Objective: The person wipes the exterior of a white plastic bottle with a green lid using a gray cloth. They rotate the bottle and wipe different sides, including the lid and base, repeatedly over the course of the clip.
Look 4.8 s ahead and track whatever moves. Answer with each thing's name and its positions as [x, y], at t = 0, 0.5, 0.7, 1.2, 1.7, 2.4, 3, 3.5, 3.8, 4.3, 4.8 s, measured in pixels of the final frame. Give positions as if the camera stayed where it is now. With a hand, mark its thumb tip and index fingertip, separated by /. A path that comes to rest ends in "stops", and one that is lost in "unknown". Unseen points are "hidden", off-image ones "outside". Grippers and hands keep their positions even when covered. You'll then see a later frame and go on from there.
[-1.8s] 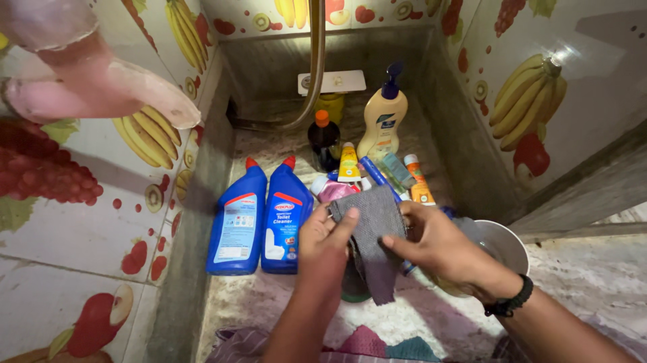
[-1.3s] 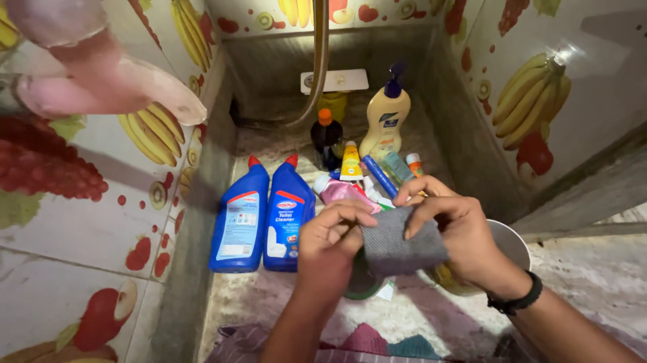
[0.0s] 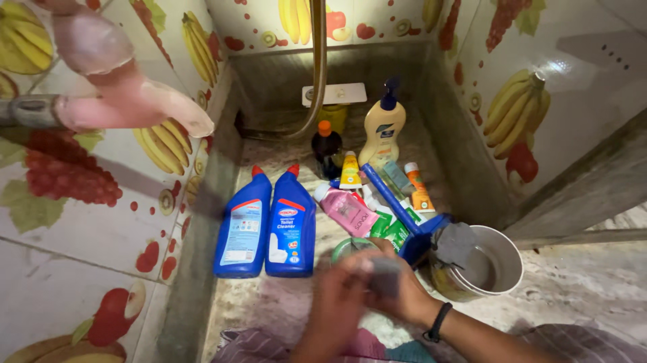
gray cloth: [382, 276] [371, 226] [364, 232] [368, 215] [344, 217] [340, 200] [366, 234] [326, 224] [319, 206] [340, 217] [343, 224]
white plastic bottle with green lid: [354, 256] [385, 221] [383, 229] [377, 236] [371, 242] [373, 240] [364, 226] [378, 226] [365, 235] [378, 230] [386, 224]
left hand: [364, 265]/[372, 257] [393, 271]/[403, 240] [386, 283]/[394, 266] [390, 257]/[396, 228] [344, 221]/[351, 208] [357, 229]/[356, 203] [373, 284]/[383, 254] [333, 255]/[334, 229] [307, 205]/[317, 195] [333, 223]/[349, 218] [309, 221]/[326, 208]
right hand: [360, 280]/[364, 245] [387, 243]/[400, 210] [385, 251]/[400, 209] [374, 257]/[379, 222] [367, 264]/[390, 213] [373, 263]/[378, 217] [377, 253]/[381, 215] [368, 249]/[401, 199] [352, 256]/[380, 204] [366, 245]/[396, 202] [374, 241]/[402, 195]

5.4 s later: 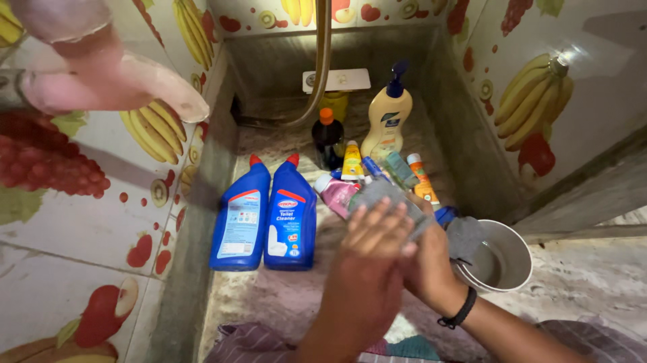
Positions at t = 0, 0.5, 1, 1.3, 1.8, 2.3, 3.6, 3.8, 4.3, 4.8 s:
gray cloth: [384, 200] [327, 199] [408, 230] [399, 218] [355, 207] [410, 232] [408, 223] [370, 205] [375, 204] [401, 224]
white plastic bottle with green lid: [384, 227] [377, 233] [385, 219] [385, 214] [381, 241] [392, 214] [396, 204] [402, 217] [404, 214] [402, 199]
left hand: [400, 254]/[407, 228] [321, 214]/[326, 195] [427, 281]/[429, 241] [415, 275]/[421, 230] [358, 205]/[368, 203] [431, 289]/[433, 250] [415, 268]/[417, 232] [376, 226]/[370, 197] [385, 235]/[377, 199] [411, 275]/[415, 239]
right hand: [386, 242]/[407, 196] [378, 224]/[398, 188] [425, 192]/[399, 200] [426, 189]/[404, 188] [396, 218]/[391, 189] [433, 191]/[411, 192] [436, 183]/[411, 193] [435, 186]/[412, 191] [414, 204]/[390, 203] [426, 196]/[402, 200]

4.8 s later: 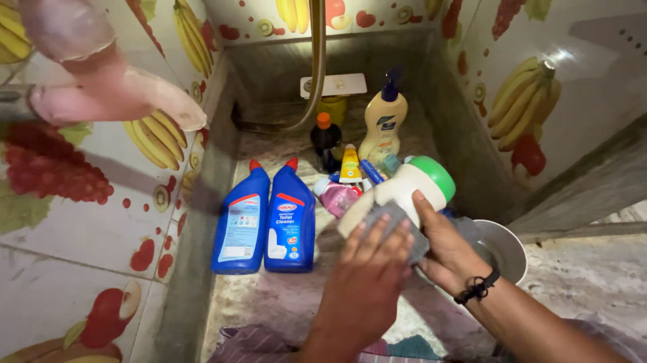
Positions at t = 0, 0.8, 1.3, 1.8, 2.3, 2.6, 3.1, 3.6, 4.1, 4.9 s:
gray cloth: [394, 224] [363, 219] [396, 227] [385, 219] [388, 226] [388, 225] [361, 213] [394, 233] [385, 215] [377, 200]
white plastic bottle with green lid: [396, 200] [390, 234] [394, 210] [398, 208] [398, 207] [398, 203] [391, 226] [392, 210] [406, 207] [399, 233]
left hand: [405, 273]/[408, 238] [363, 239]/[356, 210] [428, 285]/[423, 243] [398, 260]/[397, 228] [417, 274]/[412, 235] [409, 270]/[405, 235] [381, 245]/[373, 210] [408, 291]/[411, 270] [403, 250]/[408, 227] [381, 224]/[380, 190]
right hand: [419, 196]/[397, 200] [395, 212]/[379, 217] [408, 203]/[392, 210] [406, 202]/[396, 199] [415, 201]/[406, 206] [416, 204]/[406, 209] [399, 214]/[400, 214] [412, 206]/[398, 216] [410, 210]/[405, 211] [409, 207]/[384, 203]

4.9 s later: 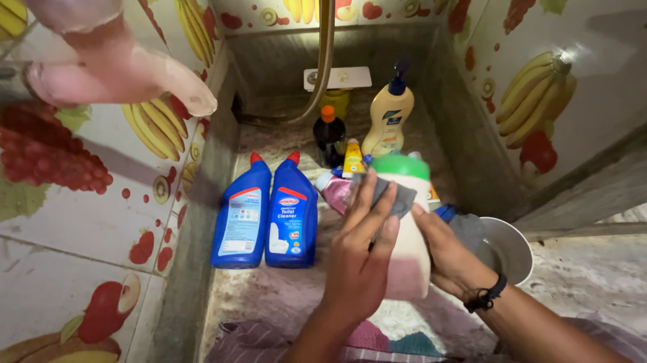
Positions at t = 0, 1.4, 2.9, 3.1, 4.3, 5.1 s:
gray cloth: [386, 196] [384, 205] [421, 228] [408, 207] [398, 205] [386, 196]
white plastic bottle with green lid: [404, 230] [405, 228] [417, 200] [413, 195] [413, 227] [401, 226]
left hand: [390, 221]/[389, 185] [399, 235]/[393, 194] [428, 290]/[443, 255] [430, 252]/[432, 220] [406, 236]/[407, 204] [396, 221]/[394, 193]
right hand: [415, 204]/[389, 199] [415, 200]/[395, 207] [450, 182]/[410, 197] [435, 193]/[404, 203] [425, 198]/[397, 195] [410, 206]/[383, 203]

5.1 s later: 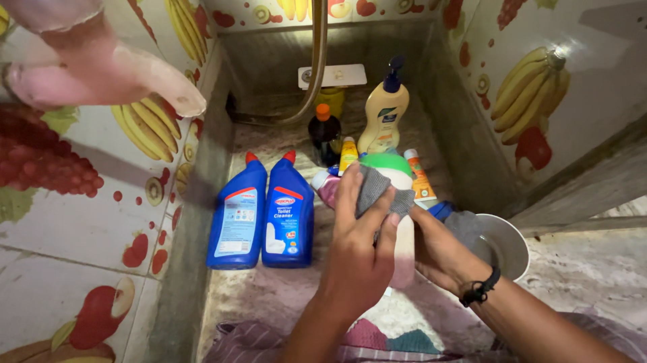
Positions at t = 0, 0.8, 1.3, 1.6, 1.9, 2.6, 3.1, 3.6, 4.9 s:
gray cloth: [382, 194] [402, 218] [399, 216] [414, 232] [405, 203] [417, 227] [398, 208] [399, 204] [424, 234]
white plastic bottle with green lid: [398, 224] [402, 204] [404, 202] [416, 198] [407, 200] [414, 201] [409, 211] [409, 221] [405, 203]
left hand: [392, 219]/[390, 191] [406, 254]/[411, 227] [411, 259]/[415, 229] [430, 296]/[434, 257] [413, 239]/[416, 217] [422, 269]/[430, 246] [407, 242]/[410, 217] [408, 236]/[412, 212] [422, 292]/[440, 263]
right hand: [407, 204]/[380, 200] [424, 186]/[392, 195] [424, 187]/[393, 196] [444, 176]/[407, 184] [427, 189]/[399, 193] [441, 182]/[400, 191] [424, 194]/[397, 200] [416, 204]/[388, 206] [435, 187]/[398, 198]

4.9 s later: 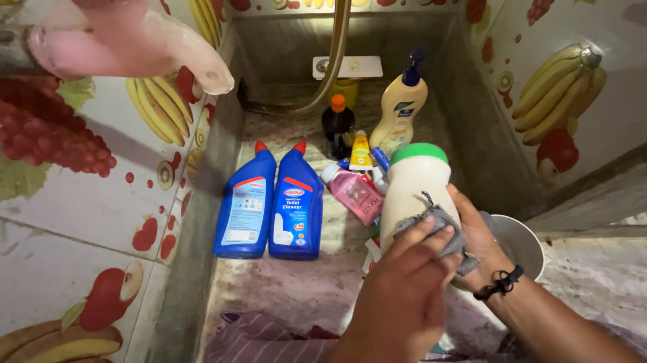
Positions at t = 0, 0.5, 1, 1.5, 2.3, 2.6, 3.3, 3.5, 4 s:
gray cloth: [441, 232] [413, 199] [426, 209] [439, 230] [432, 215] [416, 200] [414, 200] [443, 234] [409, 203]
white plastic bottle with green lid: [418, 200] [423, 218] [389, 208] [413, 200] [401, 194] [412, 206] [422, 214] [424, 196] [410, 212]
left hand: [437, 291]/[456, 263] [422, 239]/[432, 216] [445, 245]/[447, 231] [453, 274]/[456, 249] [433, 252]/[440, 233] [423, 236]/[426, 213] [414, 232]/[419, 203] [440, 269]/[452, 245] [410, 225]/[412, 205]
right hand: [449, 184]/[410, 195] [439, 197]/[406, 201] [428, 220]/[405, 212] [447, 190]/[413, 203] [445, 201]/[410, 204] [437, 197]/[401, 204] [441, 193]/[404, 197] [460, 184]/[415, 201] [425, 203]/[402, 207]

